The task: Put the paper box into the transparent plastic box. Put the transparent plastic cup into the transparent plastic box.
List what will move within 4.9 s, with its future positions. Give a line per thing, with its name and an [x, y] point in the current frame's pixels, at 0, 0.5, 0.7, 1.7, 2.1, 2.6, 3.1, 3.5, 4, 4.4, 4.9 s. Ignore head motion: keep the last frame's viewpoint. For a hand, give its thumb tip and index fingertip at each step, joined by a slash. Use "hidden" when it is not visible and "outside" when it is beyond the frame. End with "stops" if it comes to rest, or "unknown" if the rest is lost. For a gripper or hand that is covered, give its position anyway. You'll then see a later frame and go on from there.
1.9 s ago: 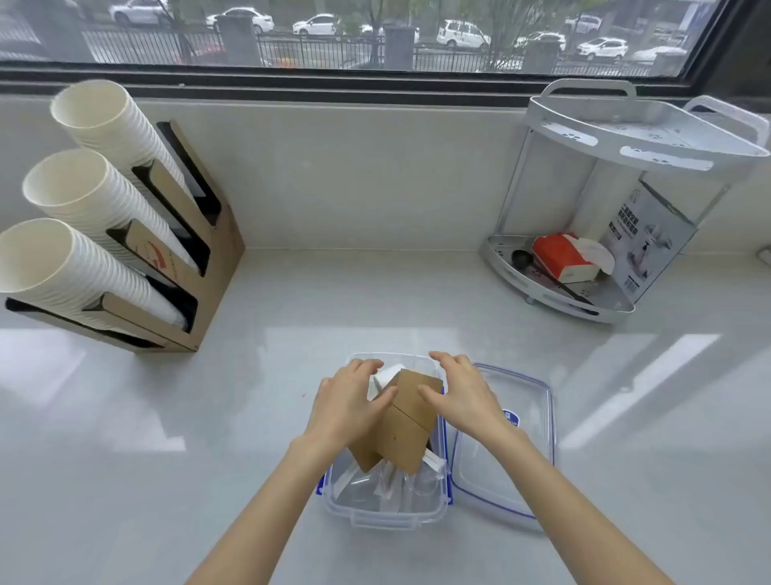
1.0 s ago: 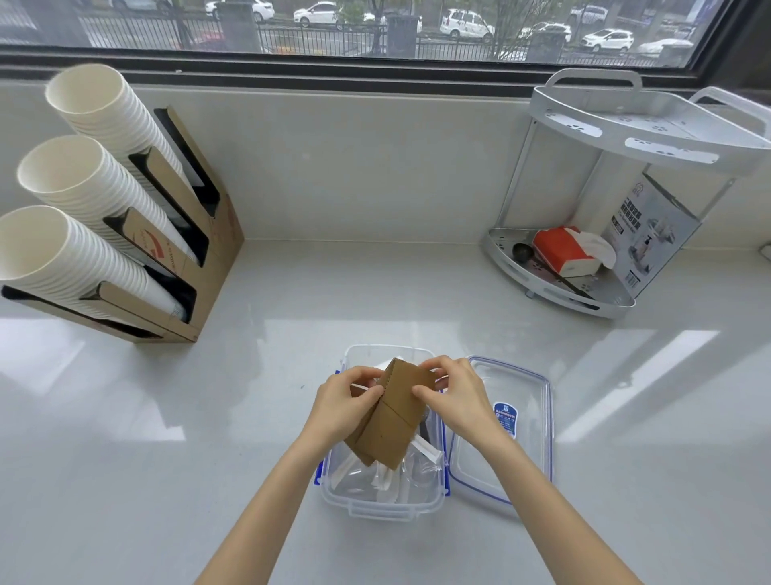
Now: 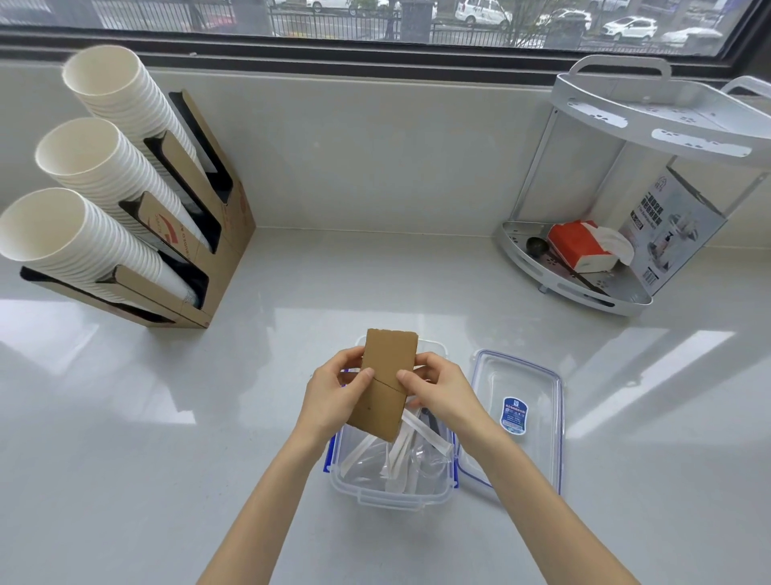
flat brown paper box: [384, 384] [358, 409] [346, 409] [330, 395] [326, 392] [325, 375] [348, 390] [352, 391] stops
small transparent plastic cup: hidden hidden hidden [373, 397] [373, 398] [387, 375] [399, 369] [401, 369] [404, 369] [413, 361] [423, 365]
small transparent plastic cup: hidden hidden hidden [372, 461] [372, 461] [372, 461] [372, 461] [372, 461] [372, 461] [381, 446] [382, 454]
left hand: [369, 364]/[370, 342] [377, 402]/[375, 374] [373, 409]/[370, 375] [346, 401]/[347, 377] [344, 396]/[344, 369] [334, 374]/[328, 344] [351, 406]/[352, 359] [354, 408]/[352, 367] [351, 406]/[353, 379] [398, 453]/[390, 408] [402, 468]/[394, 426]
right hand: [397, 369]/[397, 362] [375, 387]/[377, 375] [364, 388]/[367, 375] [383, 384]/[379, 367] [378, 403]/[370, 373] [389, 378]/[394, 343] [398, 379]/[405, 347] [400, 378]/[409, 348] [404, 376]/[415, 346] [416, 367]/[428, 339] [419, 369]/[437, 332]

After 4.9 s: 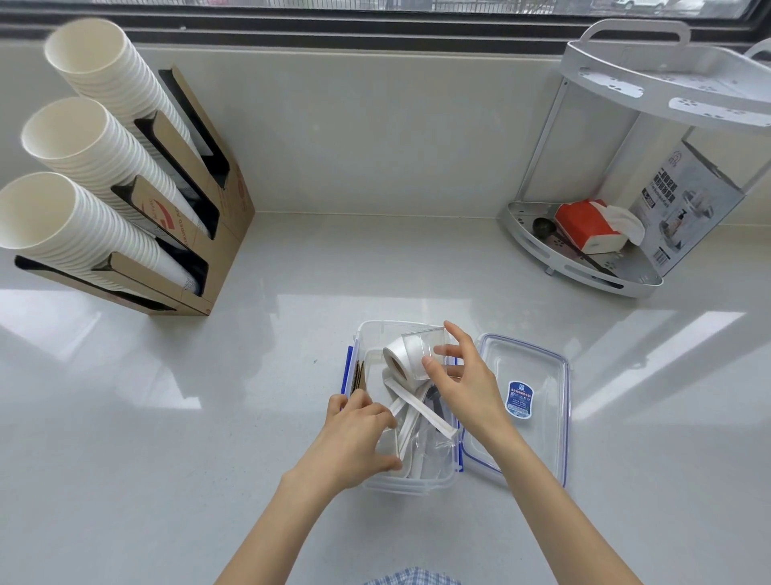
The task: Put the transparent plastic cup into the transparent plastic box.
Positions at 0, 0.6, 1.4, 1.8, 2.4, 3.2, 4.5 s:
small transparent plastic cup: [426, 350] [427, 351] [387, 369] [383, 371] [382, 379] [367, 368] [384, 372]
small transparent plastic cup: [387, 439] [384, 420] [382, 383] [379, 385] [379, 392] [364, 386] [381, 384]
small transparent plastic cup: [438, 458] [438, 458] [438, 458] [438, 458] [426, 449] [438, 394] [387, 366]
left hand: [407, 453]/[398, 412] [404, 434]/[400, 392] [397, 390]/[376, 352] [389, 389]/[371, 351] [389, 391]/[371, 356] [374, 378]/[355, 344] [394, 384]/[371, 338]
right hand: [423, 354]/[441, 317] [429, 350]/[442, 320] [394, 388]/[388, 351] [418, 434]/[419, 404] [410, 457]/[398, 409] [445, 363]/[425, 361] [389, 371]/[382, 344]

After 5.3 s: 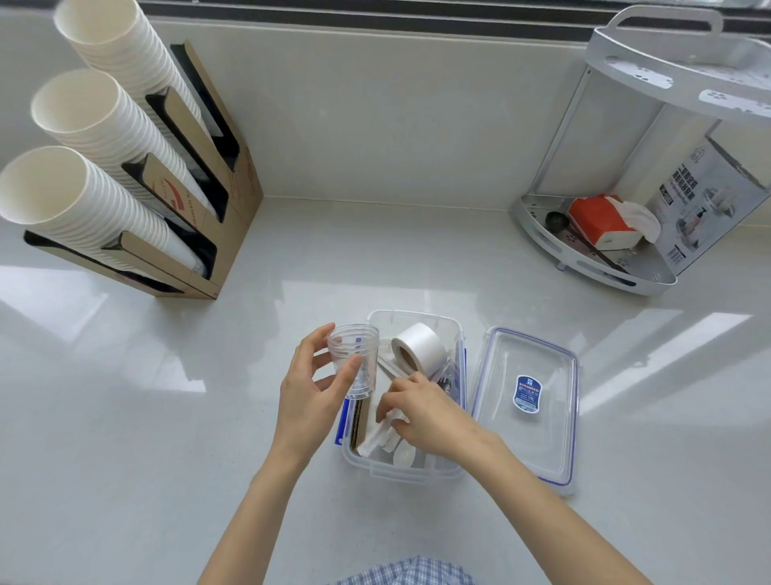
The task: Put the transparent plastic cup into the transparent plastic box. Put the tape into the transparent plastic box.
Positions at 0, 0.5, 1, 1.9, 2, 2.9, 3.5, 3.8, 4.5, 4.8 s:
small transparent plastic cup: [354, 351] [401, 381] [396, 379] [386, 411] [385, 411] hidden hidden hidden hidden hidden
small transparent plastic cup: [355, 365] [395, 390] [392, 390] [384, 416] [383, 417] hidden hidden hidden hidden hidden
small transparent plastic cup: [353, 340] [404, 375] [399, 373] [387, 405] [387, 405] hidden hidden hidden hidden hidden
white tape roll: [418, 350] [418, 350] [418, 350] [418, 350] [418, 350] [420, 329] [465, 298] [471, 301] stops
bunch of white wrapped straws: [383, 428] [383, 428] [383, 428] [383, 428] [383, 428] [383, 428] [430, 355] [434, 358] [443, 402] [446, 398]
wrapped black plastic spork: [433, 431] [433, 431] [433, 431] [433, 431] [433, 431] [433, 431] [433, 431] [433, 431] [440, 405] [442, 395]
white plastic spoon: [405, 451] [405, 451] [405, 451] [405, 451] [405, 451] [405, 451] [405, 451] [405, 451] [434, 434] [435, 435]
left hand: [357, 355]/[336, 321] [412, 387]/[397, 350] [405, 382]/[390, 349] [394, 401]/[388, 379] [393, 400]/[388, 379] [415, 365]/[413, 361] [452, 387]/[427, 379] [451, 398]/[431, 382] [452, 403]/[440, 368] [454, 398]/[442, 360]
right hand: [393, 413]/[376, 408] [421, 410]/[402, 397] [403, 394]/[414, 372] [392, 404]/[386, 384] [394, 402]/[385, 385] [412, 341]/[419, 315] [469, 305]/[479, 295] [476, 312]/[483, 309] [480, 317]/[486, 315] [479, 317]/[485, 315]

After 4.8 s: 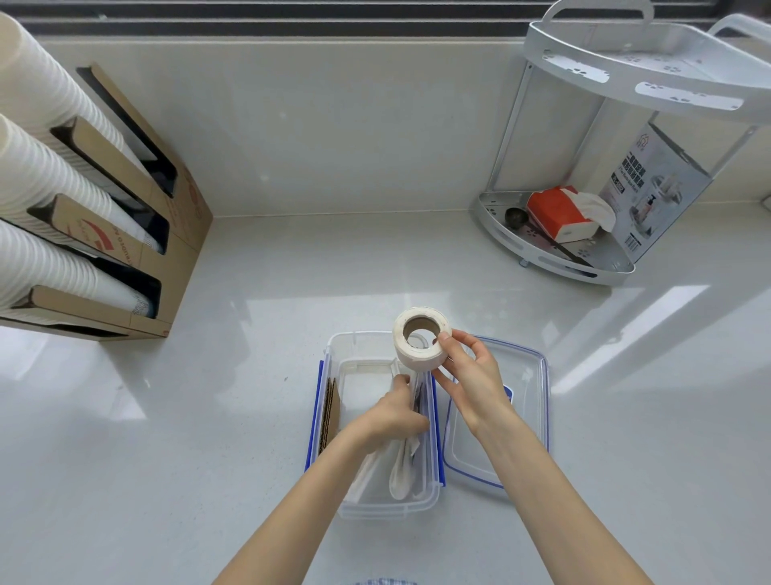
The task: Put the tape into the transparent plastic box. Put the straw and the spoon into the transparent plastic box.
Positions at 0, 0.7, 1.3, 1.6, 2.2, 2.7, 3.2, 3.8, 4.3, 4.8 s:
white tape roll: [422, 338] [424, 329] [441, 314] [446, 308] [368, 358] [362, 370] [364, 375] hidden hidden hidden
bunch of white wrapped straws: [404, 437] [410, 421] [406, 410] [379, 384] [304, 380] [296, 388] [308, 389] [359, 377] [393, 358] [392, 368]
wrapped black plastic spork: [418, 408] [420, 388] [406, 382] [369, 349] [296, 344] [288, 350] [299, 348] [361, 373] [371, 376] [372, 377]
white plastic spoon: [401, 470] [396, 449] [391, 441] [400, 407] [332, 408] [321, 413] [329, 417] [358, 445] [362, 457] [358, 462]
left hand: [424, 419]/[410, 377] [422, 388]/[425, 375] [418, 380]/[423, 370] [379, 354]/[386, 344] [309, 341]/[311, 340] [298, 346]/[304, 351] [310, 345]/[323, 346] [368, 343]/[388, 356] [388, 363]/[391, 390] [375, 354]/[403, 382]
right hand: [441, 333]/[447, 330] [444, 328]/[450, 325] [465, 318]/[465, 320] [469, 312]/[467, 316] [377, 347]/[390, 341] [373, 361]/[383, 356] [369, 359]/[377, 344] [361, 326]/[363, 329] [394, 312]/[375, 332] [395, 313]/[375, 328]

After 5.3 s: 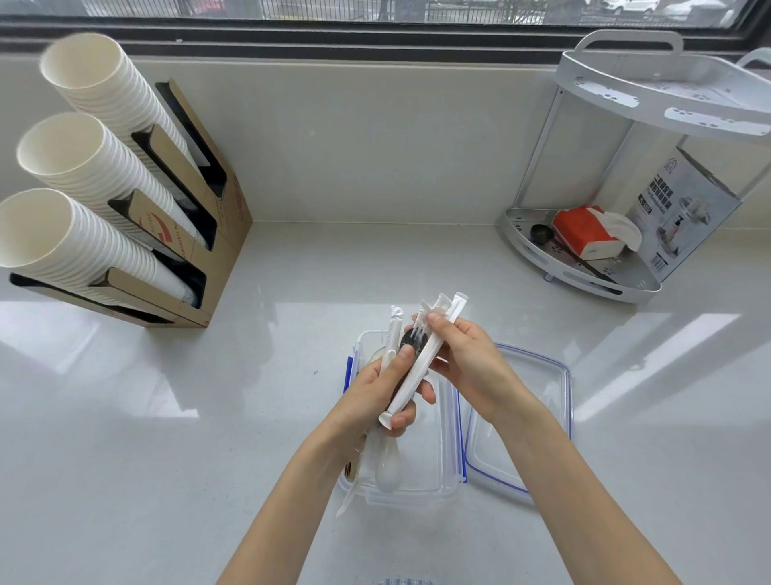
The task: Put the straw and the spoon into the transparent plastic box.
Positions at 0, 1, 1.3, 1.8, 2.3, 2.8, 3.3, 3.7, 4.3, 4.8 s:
bunch of white wrapped straws: [423, 361] [454, 363] [478, 332] [471, 362] [439, 383] [453, 358] [419, 429] [417, 429] [418, 430] [412, 434]
wrapped black plastic spork: [408, 356] [399, 370] [396, 367] [347, 339] [356, 337] [317, 351] [315, 364] stops
white plastic spoon: [389, 443] [376, 447] [378, 437] [381, 382] [383, 373] [351, 382] [354, 396] [350, 403] stops
left hand: [414, 345]/[433, 370] [403, 334]/[417, 384] [417, 358]/[429, 378] [366, 316]/[380, 303] [374, 308]/[394, 286] [335, 319]/[357, 302] [335, 329]/[357, 318] [335, 330]/[360, 327] [344, 337]/[365, 334] [345, 338]/[365, 335]
right hand: [427, 311]/[408, 325] [402, 308]/[388, 327] [469, 265]/[454, 278] [445, 287]/[437, 302] [389, 329]/[392, 349] [443, 306]/[444, 319] [404, 385]/[414, 399] [418, 396]/[437, 406] [426, 409]/[442, 365] [422, 381]/[425, 354]

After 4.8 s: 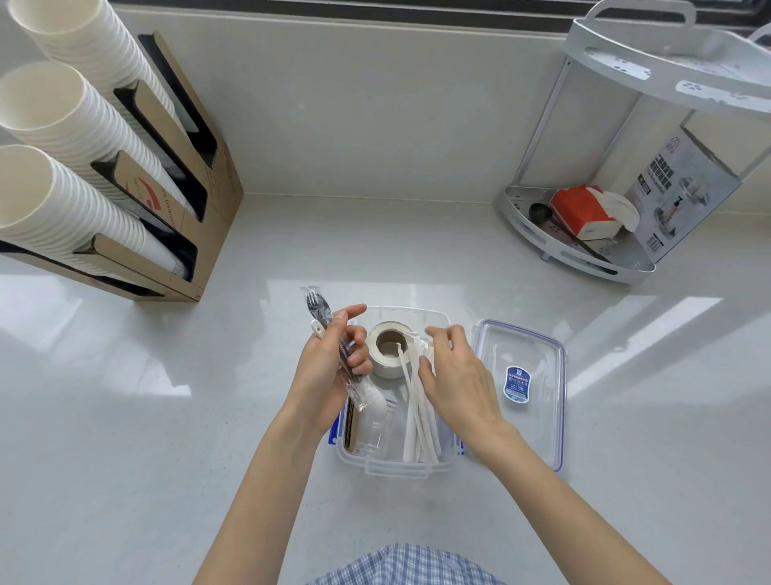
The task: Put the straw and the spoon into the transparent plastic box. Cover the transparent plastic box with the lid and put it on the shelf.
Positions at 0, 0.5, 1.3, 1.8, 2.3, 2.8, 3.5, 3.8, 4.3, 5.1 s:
bunch of white wrapped straws: [419, 404] [420, 407] [425, 407] [435, 423] stops
wrapped black plastic spork: [331, 329] [337, 330] [336, 331] [362, 335] [410, 316] [450, 363] [436, 380] stops
white plastic spoon: [353, 376] [355, 376] [352, 376] [369, 368] [380, 364] [359, 360] [369, 351] [411, 343] [428, 371] [407, 440]
left hand: [346, 311]/[367, 308] [350, 311]/[371, 310] [355, 316]/[372, 312] [364, 313]/[384, 299] [369, 312]/[387, 301] [344, 309]/[368, 310] [352, 304]/[373, 310] [404, 350]/[423, 338] [419, 394]/[430, 384] [446, 370]/[455, 363]
right hand: [422, 355]/[425, 329] [419, 395]/[420, 396] [417, 397]/[417, 399] [376, 371]/[381, 374] [416, 358]/[416, 362] [452, 386]/[452, 379] [406, 365]/[391, 374] [449, 321]/[441, 320] [434, 354]/[425, 356] [492, 354]/[484, 342]

